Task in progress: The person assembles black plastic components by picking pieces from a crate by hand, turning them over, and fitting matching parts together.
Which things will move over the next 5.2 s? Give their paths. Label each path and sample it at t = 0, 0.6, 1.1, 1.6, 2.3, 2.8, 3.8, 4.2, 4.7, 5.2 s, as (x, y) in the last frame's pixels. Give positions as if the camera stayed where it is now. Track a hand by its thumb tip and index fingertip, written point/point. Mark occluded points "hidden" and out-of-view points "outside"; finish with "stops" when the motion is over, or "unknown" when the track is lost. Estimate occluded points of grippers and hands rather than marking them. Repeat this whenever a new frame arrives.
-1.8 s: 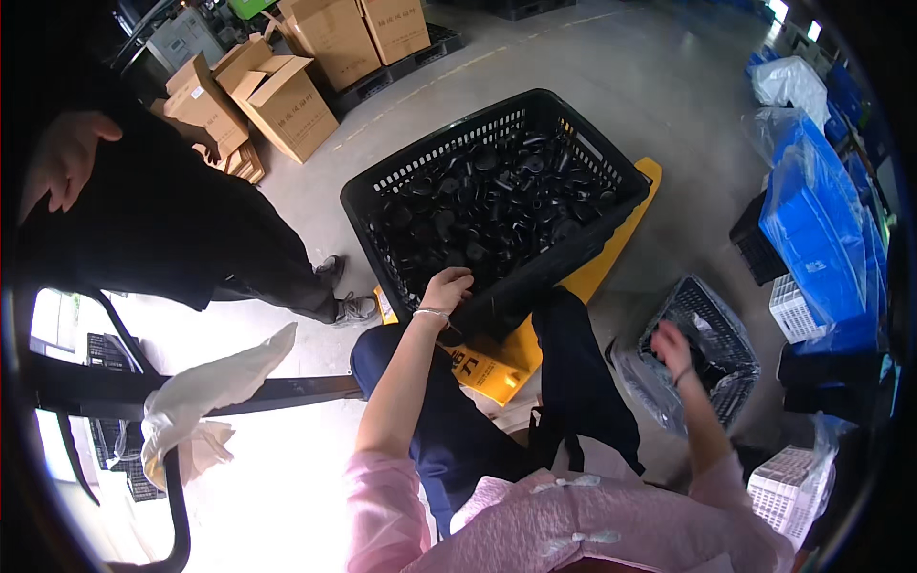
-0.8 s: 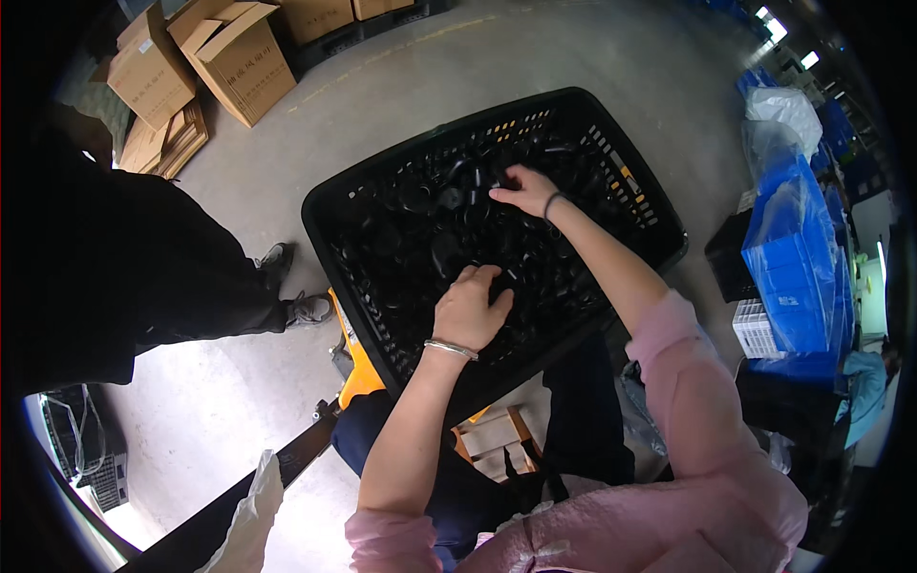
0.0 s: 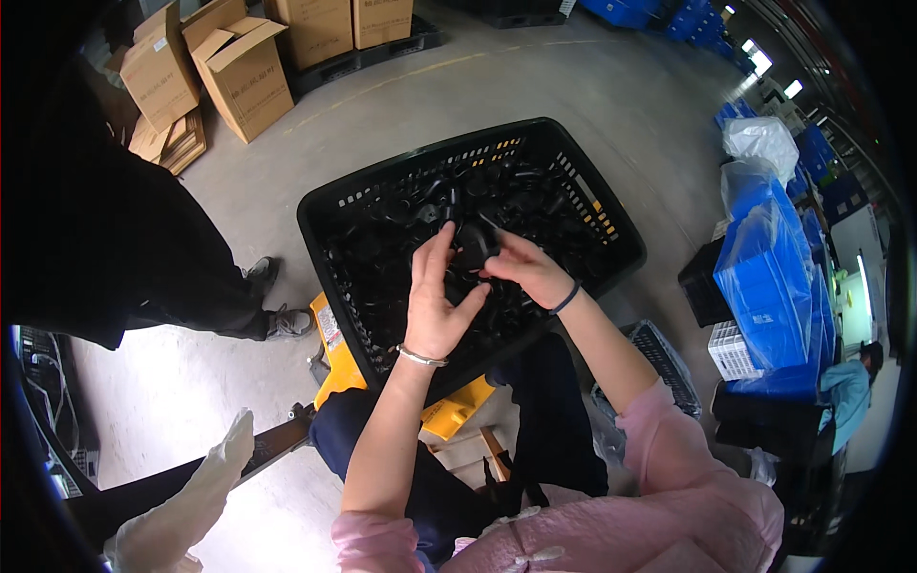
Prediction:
black plastic caster housing: (474, 244) (417, 246) (415, 249) (375, 260) (439, 275) (442, 277) hidden hidden hidden hidden
black plastic caster housing: hidden hidden hidden (455, 252) (475, 262) (486, 249) (431, 270) (353, 255) (369, 263) (390, 269)
black plastic caster housing: hidden hidden hidden hidden hidden hidden hidden hidden (421, 300) (546, 197)
left hand: (471, 282)/(447, 229) (375, 228)/(421, 210) (386, 231)/(425, 210) (347, 243)/(376, 230) (448, 260)/(451, 240) (413, 242)/(451, 248) (394, 236)/(426, 242) (310, 231)/(343, 227) (335, 232)/(362, 234) (363, 229)/(387, 241)
right hand: (491, 259)/(469, 235) (460, 246)/(446, 222) (424, 266)/(421, 240) (481, 251)/(459, 248) (501, 285)/(490, 245) (496, 272)/(496, 240) (465, 294)/(462, 269) (458, 288)/(456, 262) (418, 322)/(414, 290) (575, 180)/(554, 162)

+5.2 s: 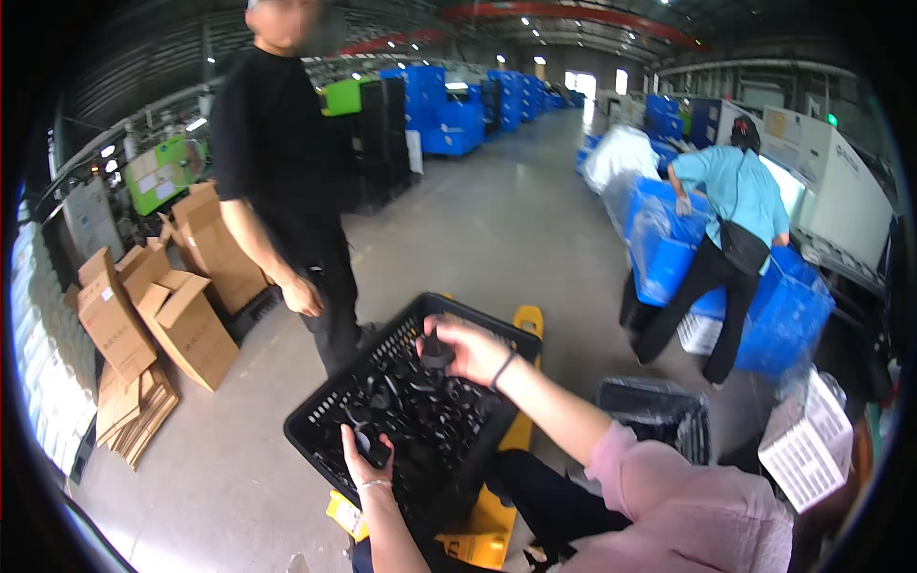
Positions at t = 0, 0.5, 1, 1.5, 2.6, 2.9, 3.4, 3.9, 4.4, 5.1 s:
black plastic caster housing: (371, 446) (396, 448) hidden hidden hidden hidden hidden hidden hidden hidden
black plastic caster housing: (436, 351) (439, 378) (382, 435) (389, 438) (337, 448) (351, 446) hidden hidden hidden hidden
black plastic caster housing: hidden hidden hidden hidden (417, 413) (411, 415) (368, 434) (381, 439) (350, 448) (369, 443)
black plastic caster housing: hidden hidden hidden hidden hidden hidden hidden hidden (416, 426) (416, 397)
left hand: (340, 425)/(360, 428) (366, 423)/(384, 433) (351, 435)/(389, 418) (343, 432)/(379, 409) (301, 440)/(321, 424) (317, 436)/(338, 426) (334, 434)/(370, 412) (337, 432)/(370, 409) (310, 442)/(338, 418) (331, 435)/(358, 417)
right hand: (446, 330)/(429, 327) (462, 363)/(446, 355) (408, 461)/(385, 456) (417, 440)/(406, 428) (442, 408)/(429, 410) (435, 414)/(421, 409) (394, 442)/(371, 431) (450, 468)/(433, 450) (410, 412)/(412, 427) (431, 412)/(417, 372)

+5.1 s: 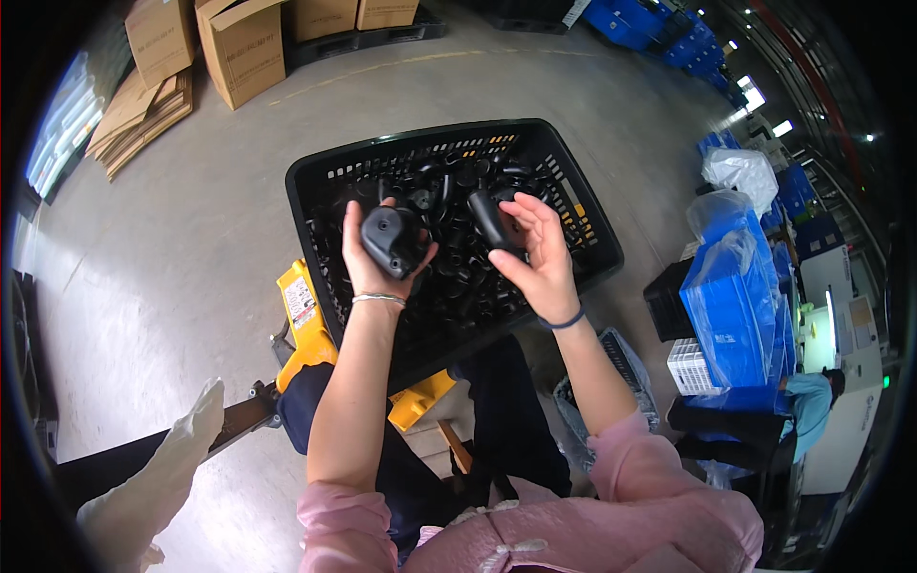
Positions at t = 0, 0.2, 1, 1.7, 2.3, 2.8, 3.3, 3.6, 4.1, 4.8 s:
black plastic caster housing: (390, 239) (413, 248) hidden hidden hidden hidden hidden hidden hidden hidden
black plastic caster housing: (491, 222) (474, 227) (404, 275) hidden hidden hidden hidden hidden hidden hidden
black plastic caster housing: hidden hidden hidden hidden hidden (382, 198) (440, 238) (466, 250) (442, 254) (408, 264)
left hand: (351, 205)/(396, 200) (376, 210)/(420, 209) (388, 246)/(419, 235) (685, 463)/(684, 442) outside outside/(637, 564) outside/(636, 572) (474, 326)/(469, 292) (435, 283)/(433, 245) (377, 246)/(424, 226)
right hand: (497, 251)/(514, 197) (476, 264)/(499, 190) (436, 318)/(434, 268) (629, 403)/(632, 397) (526, 252)/(527, 239) (385, 218)/(377, 180) (456, 208)/(434, 244) (485, 210)/(457, 265) (463, 254)/(452, 222) (412, 257)/(409, 254)

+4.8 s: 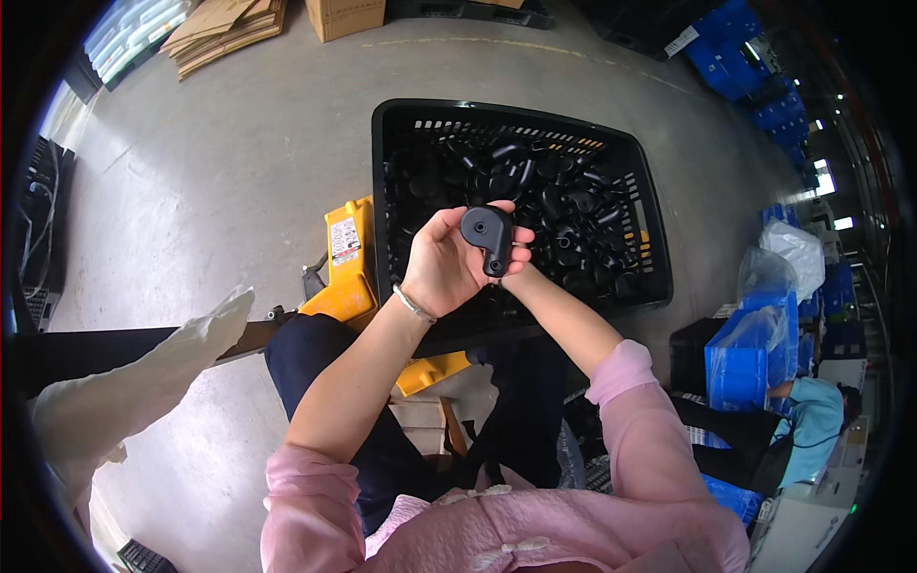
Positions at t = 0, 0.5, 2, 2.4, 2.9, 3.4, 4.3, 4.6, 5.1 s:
black plastic caster housing: (487, 236) (477, 236) (480, 230) (464, 223) hidden hidden hidden hidden hidden
black plastic caster housing: hidden (515, 215) (509, 243) (494, 237) (465, 244) (464, 243) hidden hidden hidden
black plastic caster housing: hidden hidden hidden hidden (526, 195) (552, 189) (499, 253) (494, 241) (411, 174)
left hand: (461, 209)/(514, 205) (447, 193)/(498, 209) (487, 244)/(507, 201) (471, 238)/(490, 200) (453, 239)/(457, 215) (459, 237)/(463, 213) (471, 231)/(496, 225) (485, 250)/(491, 213) (401, 187)/(419, 161)
right hand: (476, 232)/(474, 228) (520, 210)/(526, 212) (473, 308)/(461, 270) (477, 266)/(477, 248) (538, 218)/(525, 206) (574, 201)/(542, 187) (526, 262)/(518, 231) (513, 253)/(508, 211) (472, 255)/(482, 232)

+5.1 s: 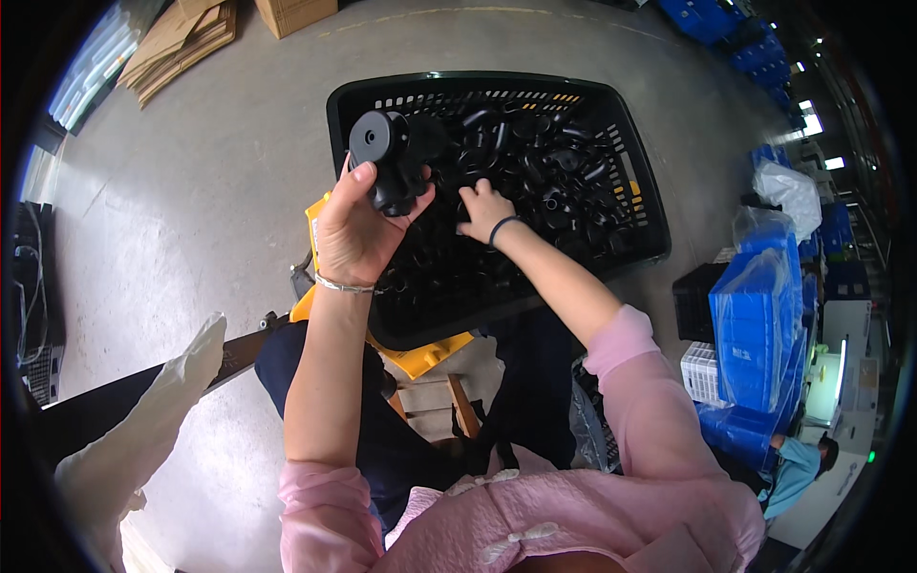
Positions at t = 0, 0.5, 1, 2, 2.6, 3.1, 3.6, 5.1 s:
black plastic caster housing: (378, 150) (366, 158) (401, 170) (454, 189) (458, 184) (452, 181) (459, 187) hidden
black plastic caster housing: hidden (516, 195) (532, 197) (508, 219) (479, 225) (501, 212) (513, 206) hidden
left hand: (368, 165)/(386, 136) (353, 167)/(371, 151) (395, 179)/(392, 152) (451, 199)/(438, 171) (454, 195)/(447, 172) (450, 191)/(436, 165) (456, 194)/(444, 169) (443, 206)/(451, 208)
right hand: (461, 225)/(468, 200) (522, 218)/(517, 174) (540, 224)/(539, 171) (536, 162)/(505, 219) (515, 194)/(488, 218) (543, 188)/(512, 203) (548, 182)/(532, 207) (570, 203)/(574, 185)

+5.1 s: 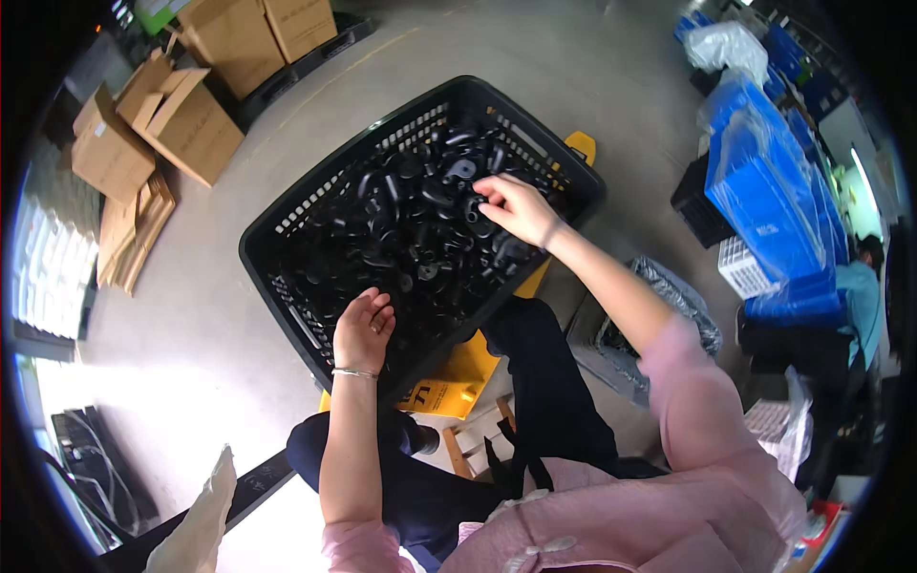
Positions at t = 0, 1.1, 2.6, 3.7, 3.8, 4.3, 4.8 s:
black plastic caster housing: hidden (364, 257) (341, 263) hidden hidden hidden hidden
black plastic caster housing: hidden hidden hidden (460, 222) (447, 220) (380, 292) (373, 287)
left hand: (365, 286)/(377, 280) (375, 276)/(354, 246) (315, 270)/(347, 257) (298, 289)/(332, 277) (301, 287)/(338, 277) (343, 272)/(392, 261) (373, 297)/(364, 249)
right hand: (487, 207)/(484, 187) (429, 204)/(417, 174) (463, 183)/(464, 149) (469, 220)/(469, 214) (462, 218)/(457, 216) (411, 285)/(377, 285) (513, 245)/(495, 218)

